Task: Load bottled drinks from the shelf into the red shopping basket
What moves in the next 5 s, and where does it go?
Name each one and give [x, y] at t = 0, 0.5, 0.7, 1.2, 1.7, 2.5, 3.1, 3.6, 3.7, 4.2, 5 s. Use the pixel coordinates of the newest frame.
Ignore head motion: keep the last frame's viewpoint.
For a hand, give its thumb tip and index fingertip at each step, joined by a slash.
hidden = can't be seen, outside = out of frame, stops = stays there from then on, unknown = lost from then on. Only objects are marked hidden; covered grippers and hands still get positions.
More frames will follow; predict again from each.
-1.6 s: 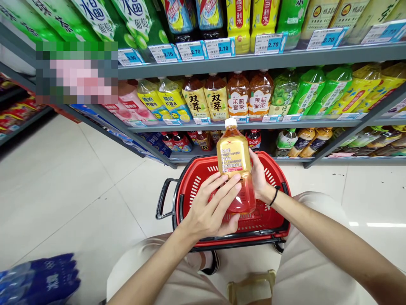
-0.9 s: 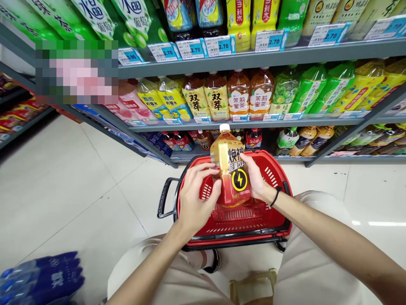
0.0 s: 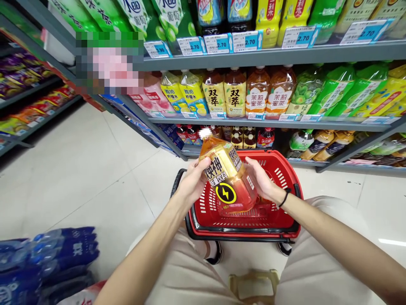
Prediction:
amber energy drink bottle with gold and red label and white cap: [226, 173] [225, 171] [227, 170] [223, 168] [224, 170] [250, 175] [237, 170] [218, 177] [218, 178] [219, 182] [213, 165]
left hand: [211, 158]/[215, 158] [205, 146]/[222, 150] [216, 156]/[223, 151] [230, 180]/[217, 161] [233, 180]/[217, 157] [241, 186]/[235, 158] [236, 177]/[218, 149] [187, 157]/[220, 154] [185, 156]/[221, 154] [188, 161]/[225, 160] [181, 143]/[201, 142]
right hand: [244, 158]/[232, 171] [241, 171]/[221, 182] [239, 176]/[225, 179] [232, 186]/[227, 173] [232, 185]/[224, 175] [257, 159]/[236, 165] [251, 161]/[227, 167] [230, 188]/[221, 185] [228, 189]/[220, 186] [228, 197]/[225, 191] [237, 169]/[216, 187]

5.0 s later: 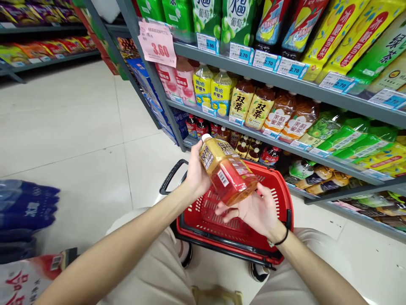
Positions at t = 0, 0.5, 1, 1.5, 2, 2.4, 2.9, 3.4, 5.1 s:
amber energy drink bottle with gold and red label and white cap: [226, 169] [224, 174] [218, 178] [223, 179] [229, 179] [234, 178] [234, 181] [229, 203] [232, 207]
left hand: [206, 139]/[221, 143] [202, 134]/[223, 141] [194, 133]/[218, 140] [203, 139]/[215, 142] [206, 140]/[220, 144] [210, 142]/[229, 155] [231, 162]/[229, 163] [236, 205]/[232, 195] [240, 198]/[235, 200]
right hand: [255, 181]/[227, 192] [236, 211]/[240, 178] [230, 214]/[240, 179] [236, 216]/[243, 179] [264, 192]/[239, 193] [272, 180]/[240, 209] [265, 187]/[269, 192] [272, 201]/[272, 200] [267, 207]/[265, 202]

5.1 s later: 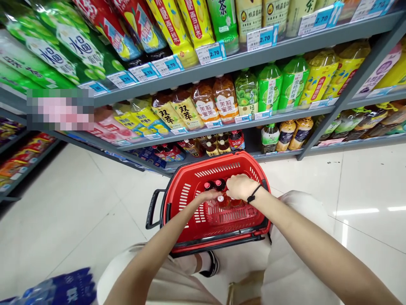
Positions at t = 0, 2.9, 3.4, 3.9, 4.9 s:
amber energy drink bottle with gold and red label and white cap: [222, 202] [113, 178] [177, 213] [165, 202] [178, 195]
left hand: [225, 191]/[223, 196] [78, 167]/[78, 169] [143, 169]/[163, 177] [157, 202]/[163, 180] [168, 207]/[150, 169]
right hand: [228, 192]/[230, 187] [185, 191]/[194, 192] [181, 194]/[178, 212] [166, 200]/[169, 190] [181, 184]/[179, 193]

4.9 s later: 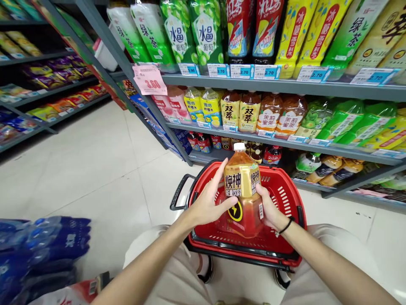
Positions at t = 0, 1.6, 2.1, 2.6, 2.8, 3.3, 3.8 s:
amber energy drink bottle with gold and red label and white cap: [243, 192] [244, 190] [263, 200] [258, 197] [248, 196] [243, 188] [242, 190]
left hand: [238, 201]/[228, 159] [245, 202]/[232, 164] [250, 220]/[252, 190] [250, 209]/[248, 181] [245, 204]/[241, 175] [242, 197]/[231, 165] [244, 194]/[229, 166]
right hand: [251, 183]/[232, 189] [255, 176]/[240, 177] unknown

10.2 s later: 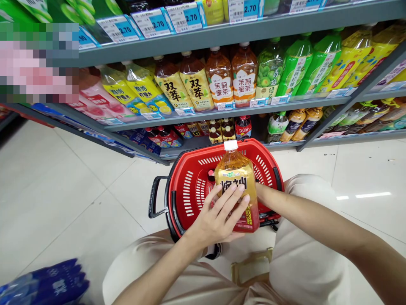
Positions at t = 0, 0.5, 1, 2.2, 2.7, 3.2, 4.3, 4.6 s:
amber energy drink bottle with gold and red label and white cap: [237, 189] [234, 185] [226, 174] [220, 163] [205, 166] stops
left hand: [251, 231]/[247, 199] [243, 225]/[239, 188] [222, 204]/[224, 174] [216, 185]/[203, 156] [203, 174]/[198, 160] [194, 173]/[200, 165] [188, 168]/[201, 166] [184, 167]/[198, 159]

